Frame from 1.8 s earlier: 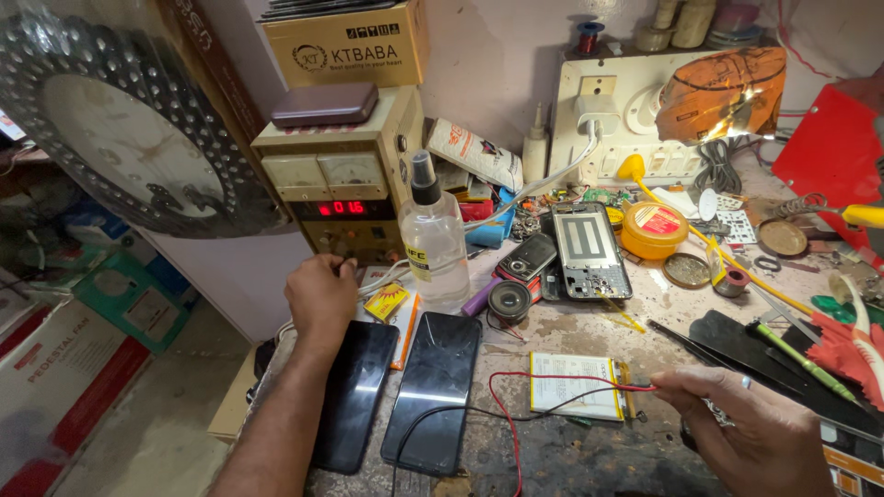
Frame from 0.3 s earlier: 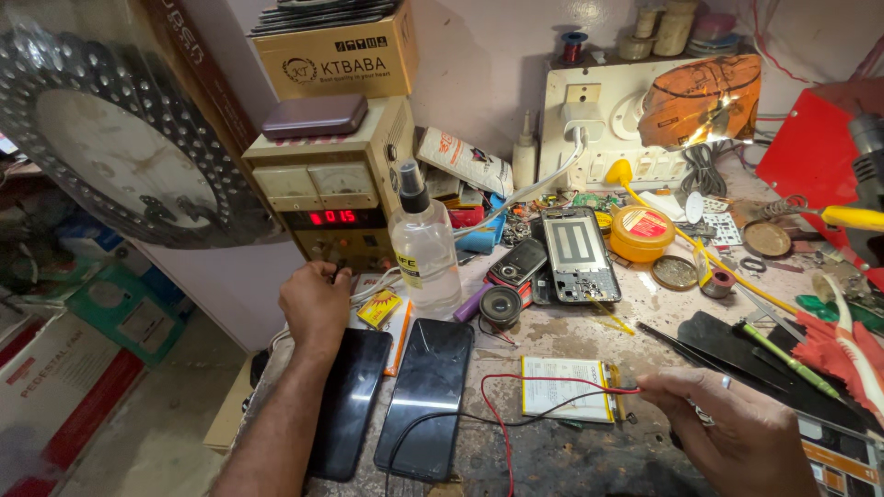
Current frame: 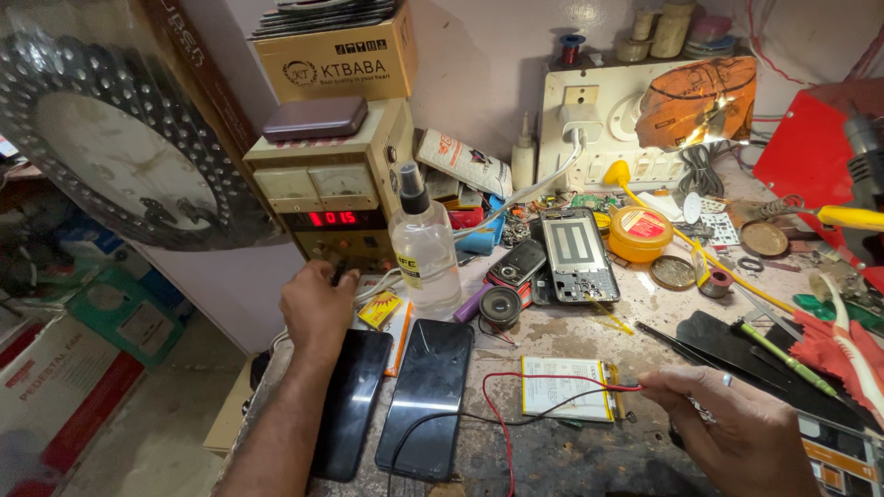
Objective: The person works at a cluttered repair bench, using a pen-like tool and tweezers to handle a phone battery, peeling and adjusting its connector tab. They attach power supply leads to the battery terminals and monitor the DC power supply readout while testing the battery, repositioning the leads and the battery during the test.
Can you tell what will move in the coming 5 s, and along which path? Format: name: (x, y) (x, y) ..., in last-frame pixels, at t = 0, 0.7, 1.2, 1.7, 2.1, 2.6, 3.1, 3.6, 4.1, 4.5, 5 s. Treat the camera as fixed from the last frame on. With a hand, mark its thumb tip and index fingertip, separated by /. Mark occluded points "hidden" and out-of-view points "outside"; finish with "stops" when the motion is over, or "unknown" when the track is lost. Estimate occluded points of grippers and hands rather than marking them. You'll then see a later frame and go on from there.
red power supply lead: (500, 414) (500, 414) (500, 414) (500, 416) (635, 415) (606, 439) (587, 444) (610, 443) (607, 453) (609, 448) (585, 430)
black power supply lead: (472, 416) (472, 416) (472, 415) (483, 419) (329, 342) (330, 342) (329, 351) (329, 353) (330, 348) (327, 356) (325, 357)
left hand: (354, 272)/(330, 270) (344, 268)/(336, 273) (353, 266)/(327, 264) (467, 316)/(453, 323) (631, 388)/(634, 383) (608, 404)/(617, 385) (590, 381)/(598, 372) (619, 392)/(617, 376) (622, 392)/(621, 378) (611, 387)/(615, 376) (594, 377)/(604, 377)
right hand: (657, 399)/(655, 378) (651, 396)/(652, 378) (656, 394)/(656, 377) (669, 406)/(644, 375) (668, 407)/(646, 380) (653, 418)/(644, 397) (648, 428)/(643, 409) (664, 408)/(667, 398) (652, 412)/(660, 402) (654, 409)/(662, 401) (657, 406)/(654, 394)

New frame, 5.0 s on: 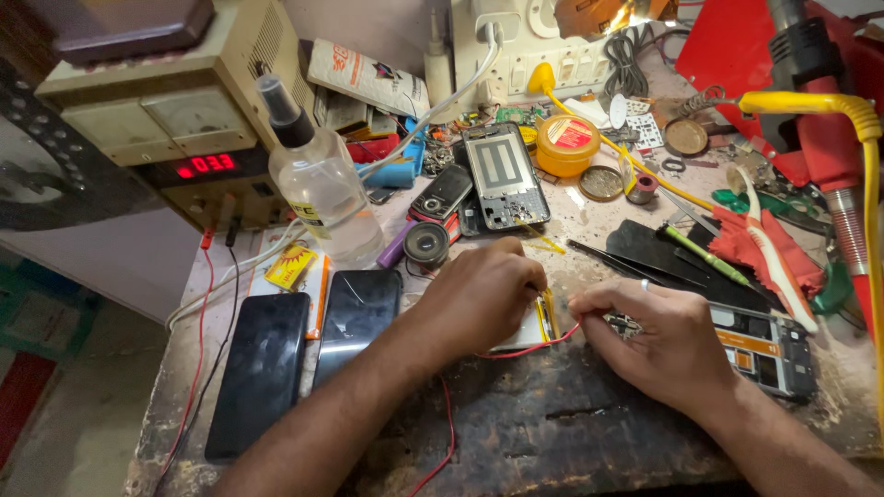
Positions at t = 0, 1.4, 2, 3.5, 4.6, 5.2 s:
white phone battery with yellow edges: (528, 327) (528, 327) (528, 327) (526, 292) stops
red power supply lead: (518, 353) (515, 361) (550, 402) (211, 339) stops
black power supply lead: (231, 324) (224, 321) (229, 328) (574, 411) (576, 411) (582, 416)
left hand: (527, 296)/(536, 294) (529, 297)/(539, 295) (558, 275)/(557, 248) (544, 305)/(541, 260) (545, 312)/(537, 265) (545, 312)/(536, 268)
right hand: (586, 315)/(583, 304) (563, 334)/(556, 319) (587, 298)/(579, 265) (577, 286)/(557, 263) (583, 289)/(576, 276) (581, 287)/(583, 273)

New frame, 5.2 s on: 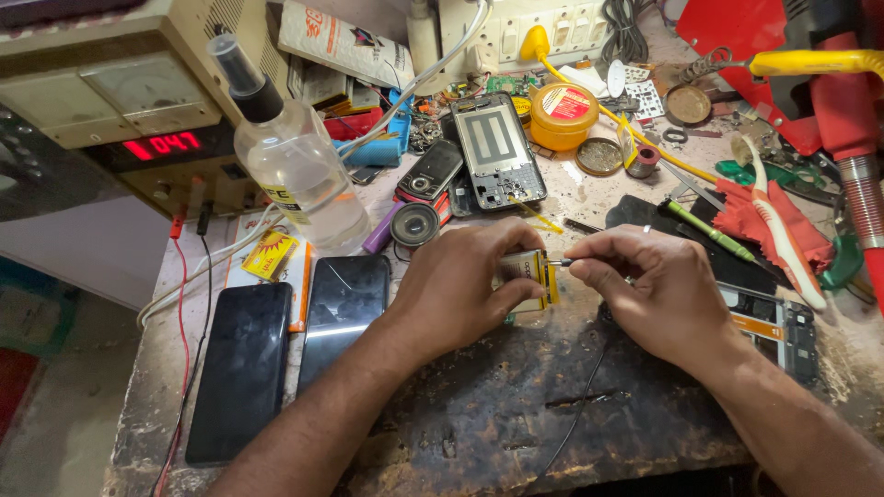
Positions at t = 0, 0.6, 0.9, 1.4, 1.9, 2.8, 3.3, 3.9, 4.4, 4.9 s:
white phone battery with yellow edges: (519, 272) (522, 274) (520, 272) (511, 291) (486, 316) (484, 305) stops
red power supply lead: (184, 331) (184, 331) (184, 331) (184, 331) (184, 331) (184, 331) (187, 341) (627, 371) (616, 444) (623, 462)
black power supply lead: (581, 403) (583, 404) (580, 400) (580, 392) (580, 373) (589, 401) stops
left hand: (540, 294)/(531, 248) (541, 297)/(534, 252) (538, 293)/(531, 247) (532, 279)/(531, 238) (523, 265)/(507, 257) (517, 236)/(518, 223) outside/(628, 481) (542, 446)/(546, 429) (558, 314)/(557, 305) (533, 318)/(531, 287)
right hand: (576, 266)/(579, 251) (575, 268)/(577, 252) (570, 267)/(567, 247) (567, 265)/(557, 234) (600, 304)/(609, 272) (536, 491)/(538, 475) outside (698, 320)/(682, 286) (625, 356)/(606, 329) (571, 309)/(571, 295)

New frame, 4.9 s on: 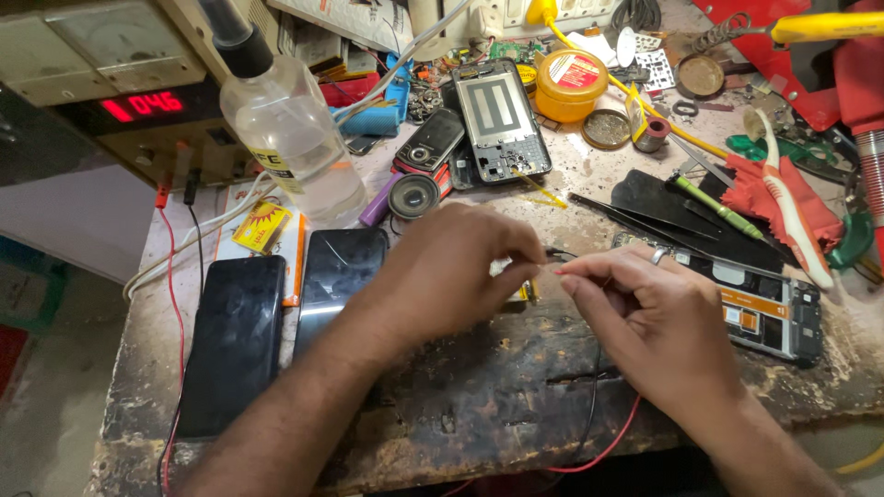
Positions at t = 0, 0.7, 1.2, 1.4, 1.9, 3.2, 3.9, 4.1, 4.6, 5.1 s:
white phone battery with yellow edges: (517, 290) (548, 260) (548, 272) (541, 307) (533, 310) (521, 308) (521, 310) (521, 312) (526, 309) (526, 306)
red power supply lead: (617, 438) (608, 405) (612, 412) (612, 414) (610, 423) (622, 389) (621, 392) (620, 394) (622, 411) (622, 409)
black metal tweezers: (642, 222) (642, 222) (642, 222) (642, 222) (642, 222) (742, 239) (727, 312) (726, 311) (732, 331) (722, 321)
left hand: (533, 294)/(532, 263) (575, 304)/(550, 188) (580, 320)/(571, 185) (583, 303)/(586, 200) (562, 275)/(569, 209) (546, 260)/(550, 211) (548, 254)/(551, 200) stops
right hand: (572, 286)/(572, 272) (606, 290)/(597, 268) (610, 295)/(596, 282) (615, 303)/(601, 285) (610, 304)/(614, 281) (723, 246)/(726, 240) (695, 305)/(745, 295) (690, 307)/(744, 298) (691, 318)/(734, 313) (687, 313)/(747, 313)

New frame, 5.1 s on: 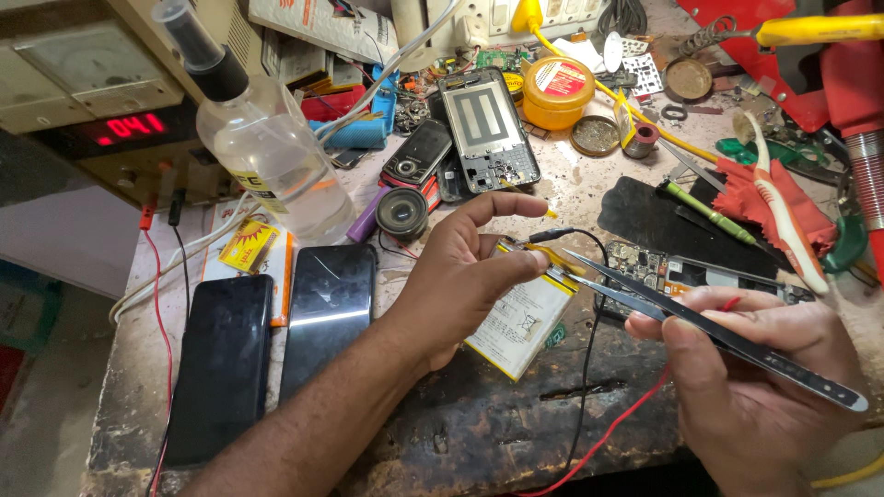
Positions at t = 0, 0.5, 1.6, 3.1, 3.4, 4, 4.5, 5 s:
white phone battery with yellow edges: (518, 318) (518, 316) (530, 324) (523, 337) (523, 332) (520, 317) (532, 319) (534, 322)
red power supply lead: (617, 421) (616, 420) (630, 427) (632, 416) (629, 414) (608, 384) (644, 435) (637, 439)
black metal tweezers: (714, 331) (711, 333) (730, 334) (696, 287) (705, 298) (659, 202) (647, 213) (647, 213)
left hand: (542, 265)/(545, 213) (542, 261)/(545, 210) (548, 269)/(549, 214) (559, 288)/(560, 224) (552, 277)/(549, 218) (547, 265)/(534, 217) (558, 273)/(545, 215) (562, 286)/(547, 210)
right hand: (681, 321)/(741, 320) (679, 326)/(726, 328) (702, 315)/(747, 319) (710, 288)/(724, 296) (722, 288)/(731, 302) (730, 214)/(739, 190) (606, 303)/(601, 280) (608, 303)/(603, 277)

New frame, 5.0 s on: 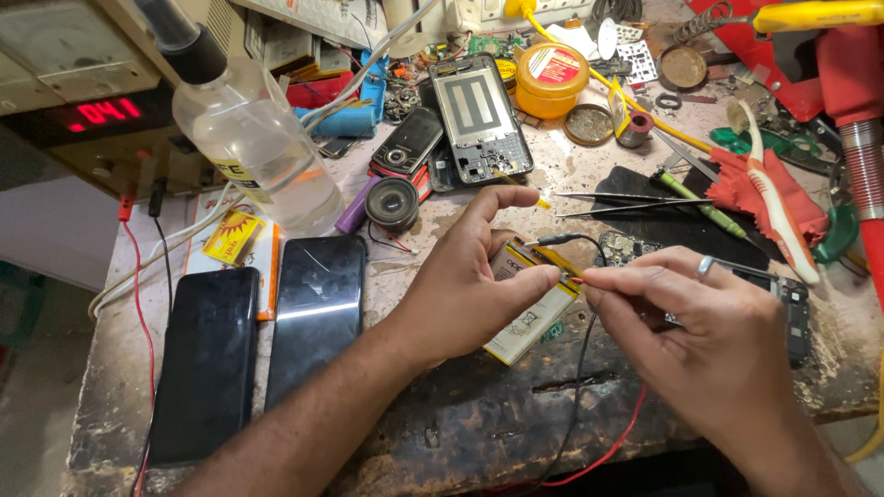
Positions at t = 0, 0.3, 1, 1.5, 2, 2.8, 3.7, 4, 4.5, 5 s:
white phone battery with yellow edges: (526, 313) (527, 318) (529, 320) (524, 319) (526, 320) (529, 323) (537, 324) (538, 325) (533, 325) (525, 334)
red power supply lead: (628, 429) (627, 430) (623, 432) (619, 430) (618, 431) (613, 432) (610, 433) (611, 431) stops
left hand: (554, 276)/(539, 200) (558, 286)/(540, 203) (556, 289)/(545, 210) (551, 286)/(547, 208) (552, 288)/(549, 209) (556, 292)/(557, 219) (562, 299)/(563, 226) (564, 299)/(563, 229) (562, 300)/(565, 232) (566, 305)/(553, 241)
right hand: (600, 294)/(596, 267) (598, 294)/(593, 268) (601, 302)/(596, 275) (595, 300)/(590, 270) (598, 304)/(594, 278) (593, 297)/(591, 279) (593, 298)/(597, 287) (596, 303)/(599, 290) (594, 305)/(586, 290) (590, 313)/(578, 292)

